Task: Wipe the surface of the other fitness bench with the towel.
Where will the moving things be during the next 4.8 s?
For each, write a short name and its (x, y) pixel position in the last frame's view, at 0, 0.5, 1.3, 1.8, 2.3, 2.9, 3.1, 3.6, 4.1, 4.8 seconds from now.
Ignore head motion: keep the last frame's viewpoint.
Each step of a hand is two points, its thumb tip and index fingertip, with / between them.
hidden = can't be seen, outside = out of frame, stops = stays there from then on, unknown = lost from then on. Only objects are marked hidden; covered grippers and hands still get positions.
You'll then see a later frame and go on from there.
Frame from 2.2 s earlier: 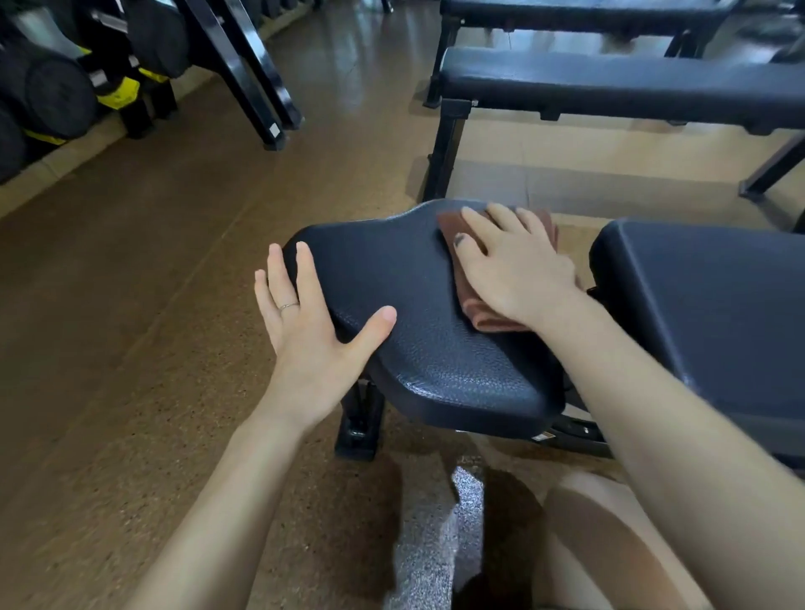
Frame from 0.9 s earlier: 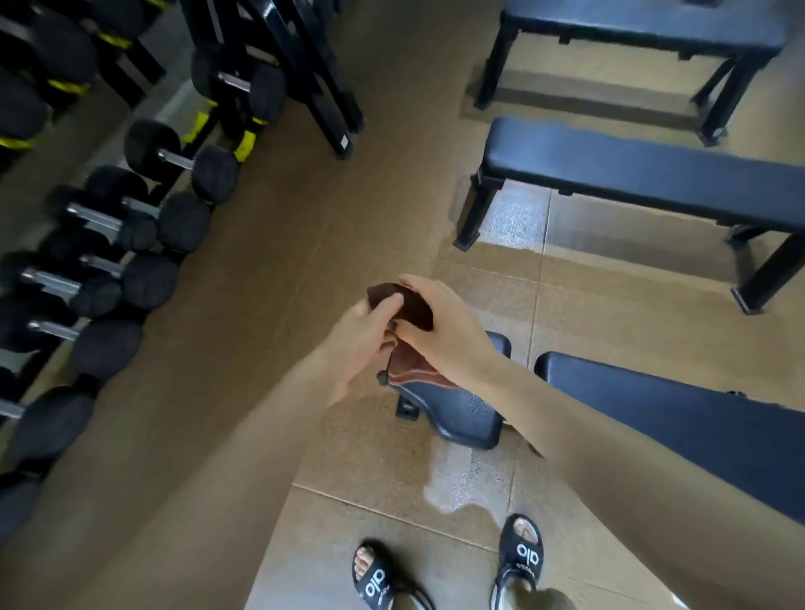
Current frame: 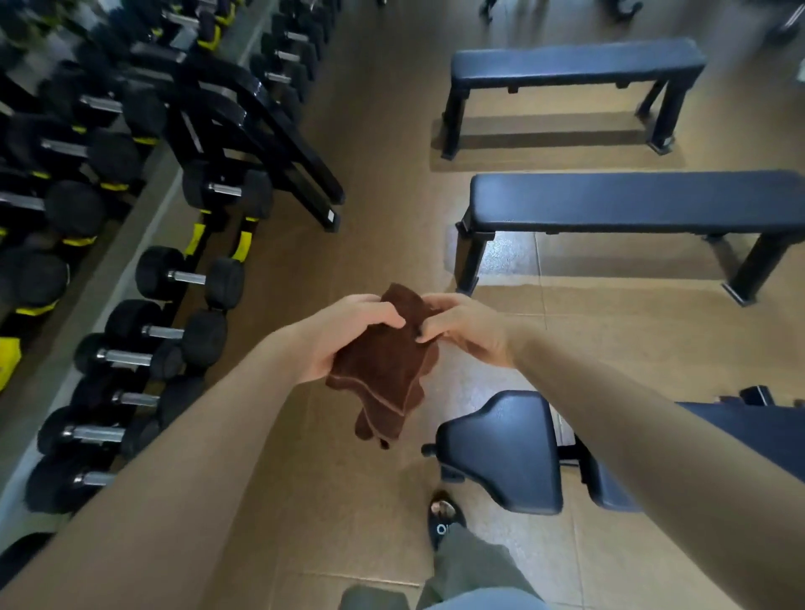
brown towel: (387, 362) (394, 212) (481, 141) (518, 154) (515, 190) (513, 197) (515, 188) (507, 203) (501, 204) (518, 183)
left hand: (402, 327)/(408, 325) (382, 191)/(391, 187) (486, 133)/(497, 130) (521, 149)/(526, 147) (518, 181)/(521, 180) (529, 195)/(529, 180) (531, 185)/(532, 172) (524, 201)/(529, 188) (514, 204)/(519, 190) (525, 175)/(529, 166)
right hand: (417, 339)/(399, 325) (409, 205)/(413, 197) (529, 140)/(540, 136) (548, 162)/(558, 157) (541, 194)/(546, 190) (539, 196)/(541, 190) (540, 196)/(541, 191) (546, 197)/(547, 195) stops

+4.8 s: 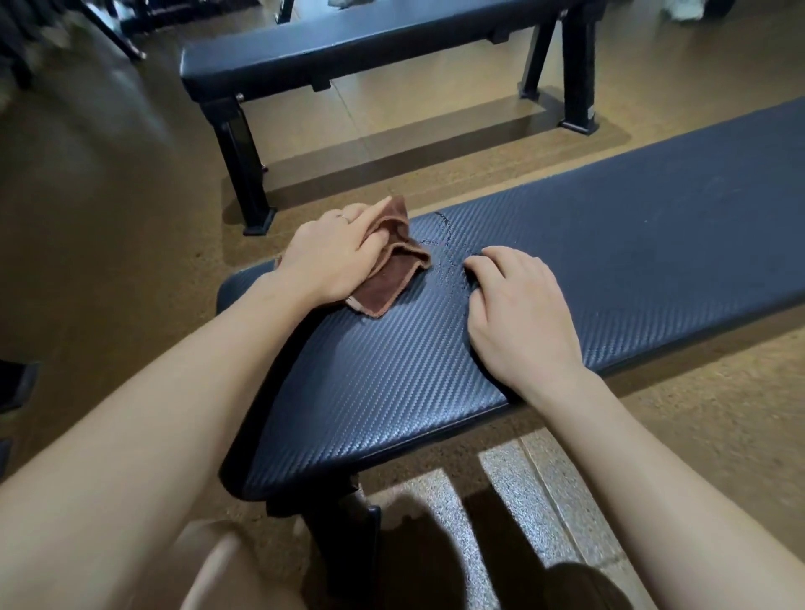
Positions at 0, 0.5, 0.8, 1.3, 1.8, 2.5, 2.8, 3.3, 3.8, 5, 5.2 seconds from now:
brown towel: (371, 257) (388, 256) (408, 246) (340, 267) (312, 280) (390, 339) (326, 398) (394, 383) (388, 393) (266, 314) (291, 355)
left hand: (382, 230)/(384, 199) (421, 226)/(426, 202) (427, 213)/(430, 196) (365, 229)/(361, 223) (323, 246)/(323, 225) (441, 314)/(452, 268) (360, 386)/(384, 327) (445, 381)/(458, 318) (450, 422)/(457, 347) (248, 280)/(216, 261) (307, 334)/(290, 292)
right hand: (481, 286)/(474, 269) (479, 288)/(475, 278) (490, 283)/(480, 276) (483, 283)/(479, 282) (485, 290)/(479, 273) (530, 273)/(521, 260) (530, 279)/(524, 270) (531, 278)/(521, 269) (527, 278)/(519, 269) (528, 282)/(523, 269) (537, 276)/(524, 264)

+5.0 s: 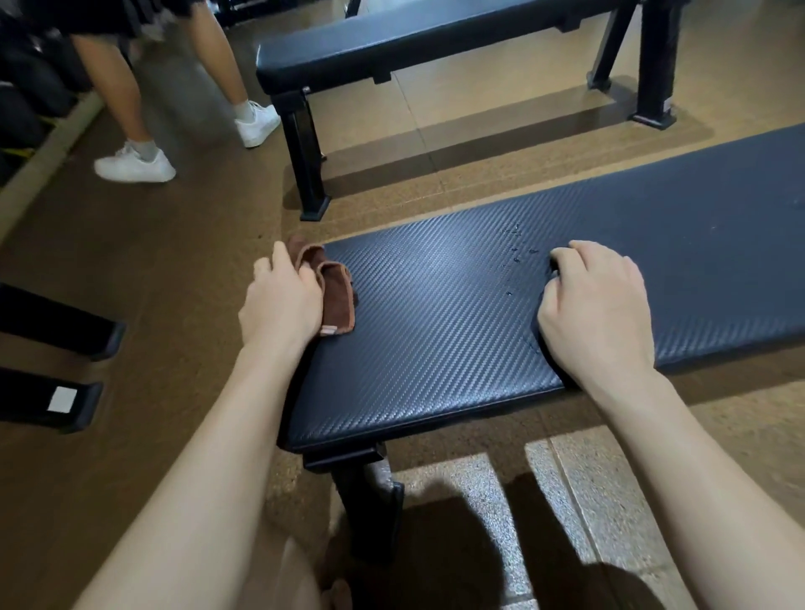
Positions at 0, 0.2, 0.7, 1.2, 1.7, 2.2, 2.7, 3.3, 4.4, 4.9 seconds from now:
brown towel: (314, 292) (333, 330) (560, 336) (555, 325) (541, 342) (624, 318) (554, 328) (571, 317) (556, 214) (540, 219)
left hand: (302, 260)/(276, 241) (349, 312)/(337, 273) (621, 336)/(638, 283) (619, 321)/(640, 271) (597, 387)/(594, 310) (710, 355)/(696, 277) (628, 342)/(647, 278) (627, 312)/(624, 253) (589, 186)/(576, 168) (580, 179)/(556, 189)
right hand: (564, 280)/(562, 266) (574, 275)/(564, 262) (708, 277)/(697, 257) (721, 230)/(717, 218) (754, 228)/(747, 217) (766, 231)/(747, 216) (763, 233)/(744, 221) (742, 212)/(732, 213) (733, 214)/(720, 200) (732, 205)/(724, 206)

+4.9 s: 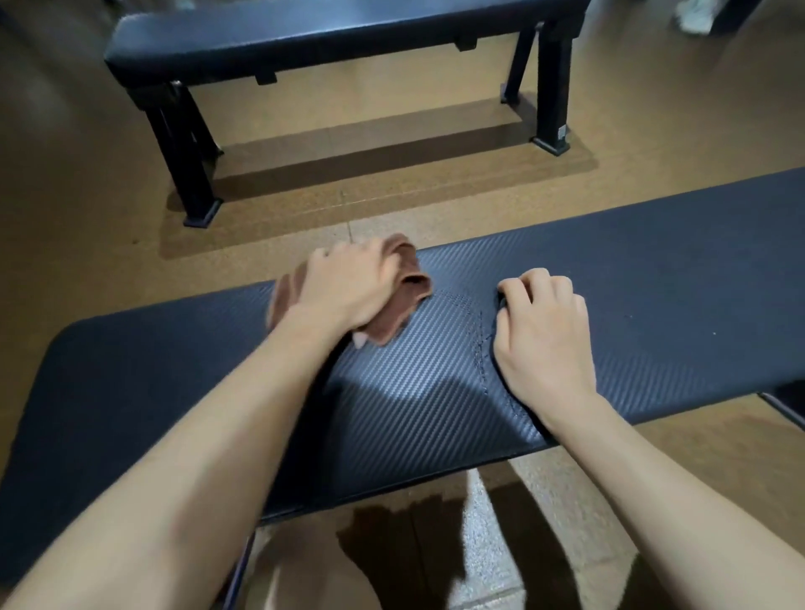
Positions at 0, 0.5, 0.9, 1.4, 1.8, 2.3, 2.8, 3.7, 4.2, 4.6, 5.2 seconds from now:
brown towel: (358, 292) (415, 385) (536, 366) (534, 348) (566, 395) (606, 334) (597, 372) (544, 277) (583, 324) (541, 243) (564, 250)
left hand: (391, 257)/(381, 257) (467, 370)/(446, 312) (594, 358)/(579, 300) (607, 320)/(576, 273) (630, 395)/(606, 328) (681, 330)/(656, 284) (679, 341)/(632, 289) (597, 268)/(598, 229) (634, 335)/(648, 297) (587, 227)/(577, 205) (625, 245)/(613, 218)
right hand: (513, 305)/(513, 299) (623, 278)/(615, 268) (629, 284)/(617, 275) (633, 286)/(616, 273) (633, 286)/(620, 275) (689, 283)/(663, 269) (695, 281)/(668, 262) (683, 284)/(663, 264) (680, 287)/(661, 271) (696, 282)/(675, 264) (732, 278)/(706, 261)

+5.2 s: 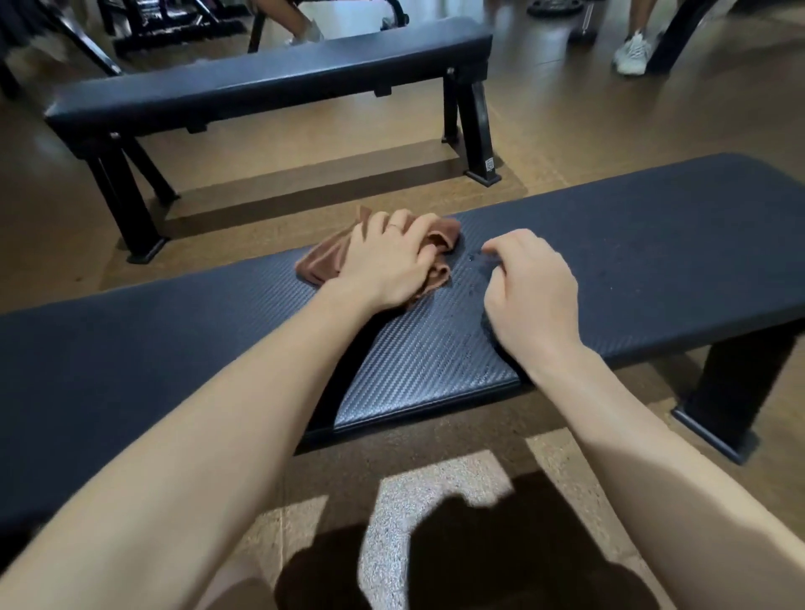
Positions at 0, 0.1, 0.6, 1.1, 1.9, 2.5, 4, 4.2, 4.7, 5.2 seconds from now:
brown towel: (381, 255) (385, 288) (454, 312) (490, 324) (514, 337) (572, 316) (531, 211) (550, 208) (594, 197) (651, 268)
left hand: (432, 247)/(432, 223) (431, 287)/(441, 255) (514, 314)/(523, 274) (556, 337)/(558, 290) (548, 385)/(570, 326) (613, 362)/(637, 310) (571, 185)/(545, 191) (588, 189)/(572, 175) (635, 175)/(606, 171) (695, 282)/(662, 247)
right hand: (506, 270)/(490, 255) (533, 268)/(519, 251) (571, 267)/(562, 255) (604, 261)/(594, 259) (655, 235)/(646, 220) (656, 235)/(650, 218) (655, 238)/(651, 221) (656, 237)/(651, 223) (742, 175)/(746, 154) (746, 182)/(749, 158)

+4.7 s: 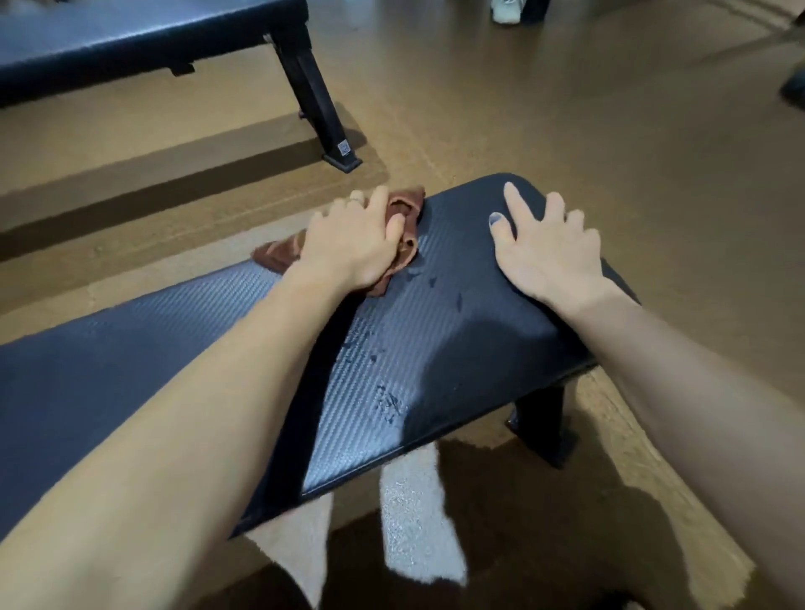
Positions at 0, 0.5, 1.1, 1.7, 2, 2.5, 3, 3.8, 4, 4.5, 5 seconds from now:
brown towel: (358, 243) (349, 377) (416, 345) (455, 351) (425, 372) (499, 334) (521, 322) (554, 305) (569, 307) (538, 289) (593, 290)
left hand: (392, 218)/(375, 206) (398, 389)/(384, 333) (473, 355)/(456, 300) (516, 391)/(503, 325) (476, 432)/(479, 355) (550, 391)/(545, 319) (585, 362)/(569, 298) (617, 342)/(623, 280) (543, 324)/(534, 260) (448, 329)/(433, 316) (453, 327)/(434, 321)
right hand: (499, 215)/(513, 182) (501, 225)/(515, 188) (511, 221)/(517, 190) (523, 214)/(517, 190) (558, 242)/(554, 204) (613, 235)/(576, 221) (619, 234)/(570, 229) (676, 229)/(626, 232) (629, 264)/(614, 221) (525, 297)/(503, 270) (605, 310)/(588, 276)

